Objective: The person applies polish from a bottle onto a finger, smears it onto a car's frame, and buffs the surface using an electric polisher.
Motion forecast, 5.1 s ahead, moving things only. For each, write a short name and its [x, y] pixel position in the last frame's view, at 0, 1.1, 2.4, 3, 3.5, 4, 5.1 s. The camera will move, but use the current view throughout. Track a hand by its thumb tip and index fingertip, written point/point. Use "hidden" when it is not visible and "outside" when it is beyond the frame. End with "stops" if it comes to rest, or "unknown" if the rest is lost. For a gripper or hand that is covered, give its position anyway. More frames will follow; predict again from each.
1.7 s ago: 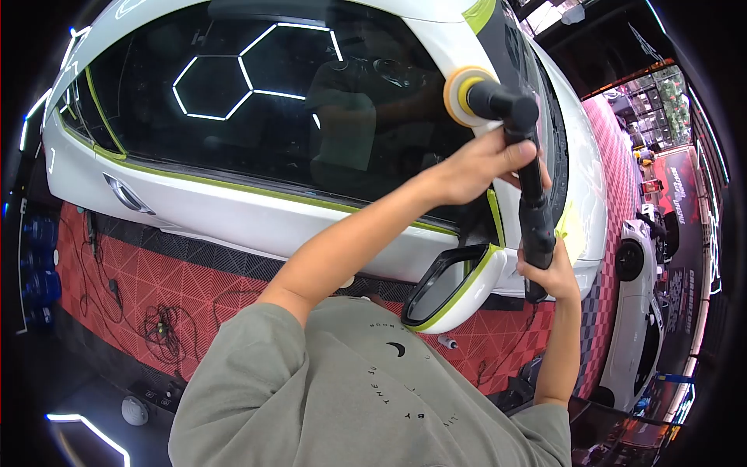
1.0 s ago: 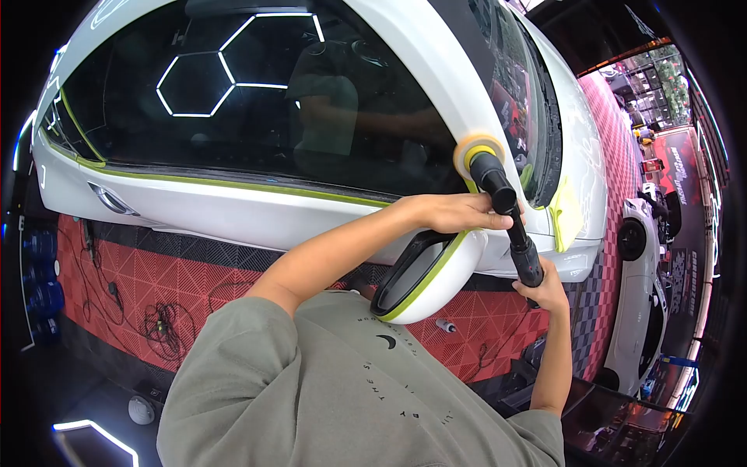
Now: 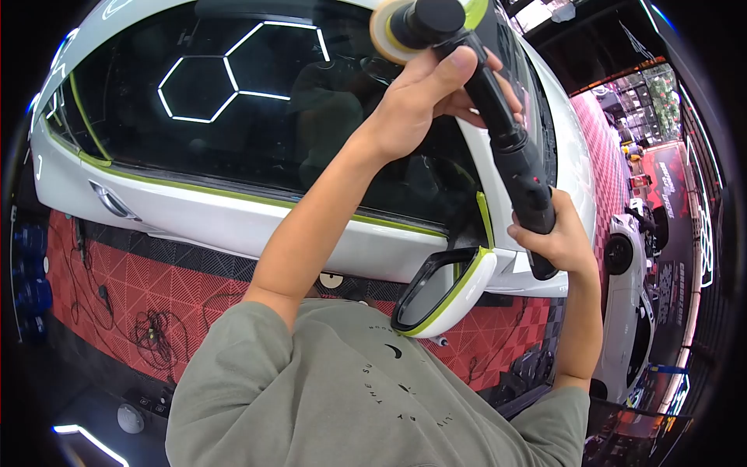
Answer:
black electric polisher with yellow pad: [504, 134] [543, 161] [558, 239] [567, 202] [568, 174] [550, 253] [549, 197]
left hand: [472, 49]/[503, 69] [544, 76]/[544, 104] [578, 180]/[567, 188] [580, 129]/[567, 147] [572, 82]/[564, 111] [577, 188]/[564, 203] [573, 109]/[556, 132]
right hand: [516, 229]/[522, 204] [531, 251]/[528, 224] [541, 297]/[535, 280] [556, 274]/[544, 258] [561, 247]/[547, 233] [531, 308]/[544, 264] [531, 280]/[559, 220]

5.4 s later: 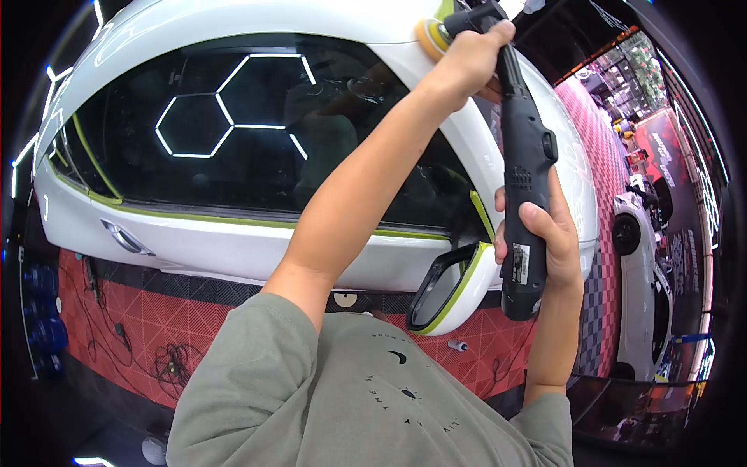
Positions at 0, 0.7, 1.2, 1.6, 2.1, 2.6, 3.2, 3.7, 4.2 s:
black electric polisher with yellow pad: [522, 131] [543, 245] [534, 174] [509, 160] [520, 236] [503, 254] [455, 219] [421, 161] [476, 218]
left hand: [508, 29]/[509, 65] [558, 181]/[549, 206] [533, 77]/[529, 111] [506, 48]/[522, 81] [549, 166]/[537, 187] [546, 194]/[530, 214] [517, 131]/[511, 166] [460, 45]/[477, 91] [528, 131]/[519, 163]
right hand: [528, 204]/[524, 154] [538, 292]/[538, 261] [531, 237]/[528, 194] [506, 240]/[508, 179] [493, 296]/[505, 261] [466, 294]/[484, 270] [394, 264]/[447, 235] [356, 251]/[432, 190] [423, 265]/[479, 231]

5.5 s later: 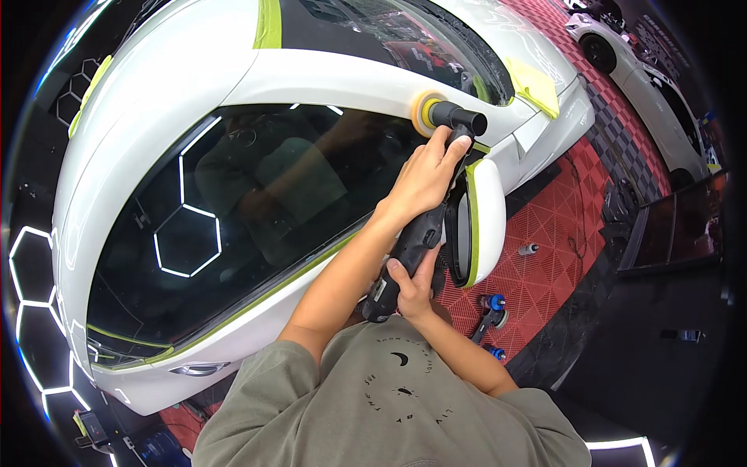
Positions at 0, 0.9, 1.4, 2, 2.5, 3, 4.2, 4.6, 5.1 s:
black electric polisher with yellow pad: [432, 204] [299, 208] [339, 190] [433, 197] [426, 191] [275, 186] [464, 187] [359, 155] [446, 149]
left hand: [462, 135]/[453, 147] [241, 121]/[301, 109] [300, 108]/[345, 104] [455, 140]/[450, 145] [443, 118]/[442, 130] [211, 110]/[272, 96] [485, 105]/[467, 115] [330, 31]/[360, 63] [433, 44]/[435, 73]
right hand: [392, 258]/[433, 219] [306, 288]/[335, 214] [333, 280]/[366, 209] [389, 262]/[426, 220] [384, 256]/[427, 208] [300, 287]/[321, 202] [427, 240]/[447, 203] [344, 267]/[381, 168] [433, 236]/[455, 159]

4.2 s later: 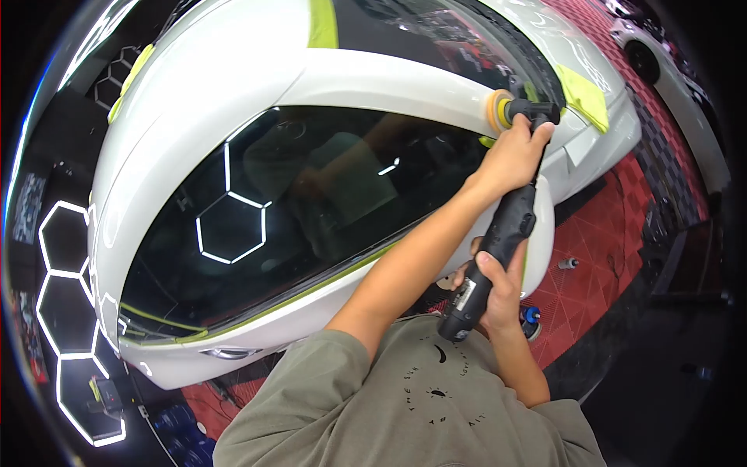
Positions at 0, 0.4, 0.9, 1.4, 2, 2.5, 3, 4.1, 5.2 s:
black electric polisher with yellow pad: [518, 204] [424, 169] [507, 167] [563, 172] [485, 112] [477, 106] [537, 131] [440, 131] [477, 195]
left hand: [544, 122]/[524, 129] [397, 38]/[425, 72] [497, 57]/[497, 86] [559, 96]/[541, 111] outside/[445, 34] outside/[423, 26] [505, 38]/[503, 64] [387, 18]/[403, 48] [495, 108]/[492, 124]
right hand: [480, 255]/[501, 219] [400, 279]/[443, 183] [488, 255]/[514, 177] [563, 230]/[562, 186] [508, 207]/[500, 115] [501, 215]/[488, 112] [549, 215]/[542, 142] [475, 255]/[471, 150] [431, 277]/[477, 215]

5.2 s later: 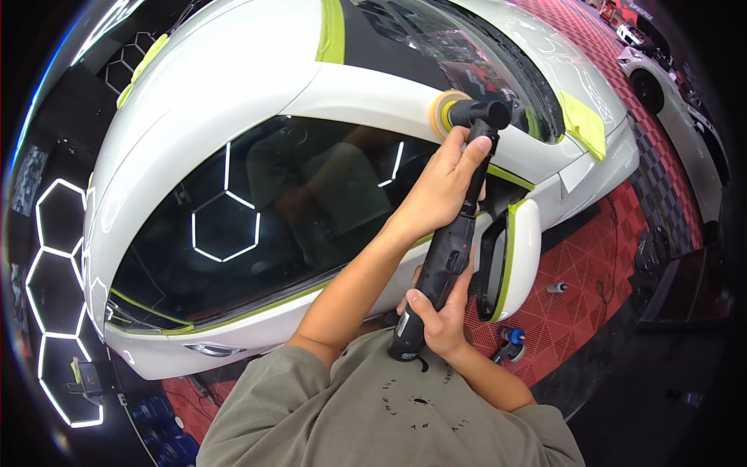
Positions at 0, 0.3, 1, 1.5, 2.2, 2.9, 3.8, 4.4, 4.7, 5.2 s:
black electric polisher with yellow pad: [463, 216] [395, 204] [482, 213] [438, 221] [377, 219] [475, 230] [371, 207] [445, 221] [438, 218] [430, 213]
left hand: [487, 134]/[484, 149] [394, 91]/[411, 115] [507, 133]/[504, 150] [454, 149]/[457, 160] [369, 149]/[390, 142] [508, 185]/[498, 184] [374, 139]/[384, 135] [468, 152]/[452, 155] [460, 147]/[445, 150] [446, 143]/[434, 146]
right hand: [413, 291]/[463, 235] [362, 288]/[412, 216] [432, 274]/[482, 226] [390, 291]/[440, 242] [352, 299]/[393, 238] [421, 279]/[464, 244] [341, 296]/[365, 240] [402, 303]/[457, 251] [400, 300]/[449, 249] [394, 296]/[436, 240]

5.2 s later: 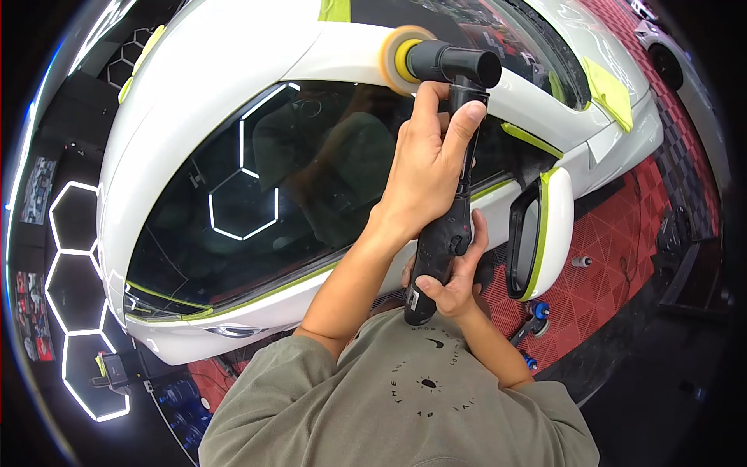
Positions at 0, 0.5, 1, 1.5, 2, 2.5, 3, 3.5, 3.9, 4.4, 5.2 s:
black electric polisher with yellow pad: [459, 181] [370, 184] [483, 194] [513, 202] [395, 209] [397, 193] [522, 196] [525, 189] [409, 160] [523, 177] [493, 131]
left hand: [476, 99]/[461, 105] [338, 96]/[364, 99] [506, 130]/[507, 134] [540, 159]/[536, 164] [357, 125]/[402, 120] [355, 67]/[412, 80] [552, 98]/[545, 118] [553, 90]/[548, 113] [363, 12]/[417, 38] [532, 66]/[527, 92] outside/[478, 36]
right hand: [420, 276]/[465, 212] [354, 277]/[362, 253] [424, 255]/[434, 246] [448, 252]/[455, 250] [370, 276]/[380, 257] [374, 276]/[386, 259] [468, 258]/[474, 243] [467, 250]/[476, 234] [378, 265]/[395, 238] [479, 264]/[480, 243] [460, 249]/[463, 220]

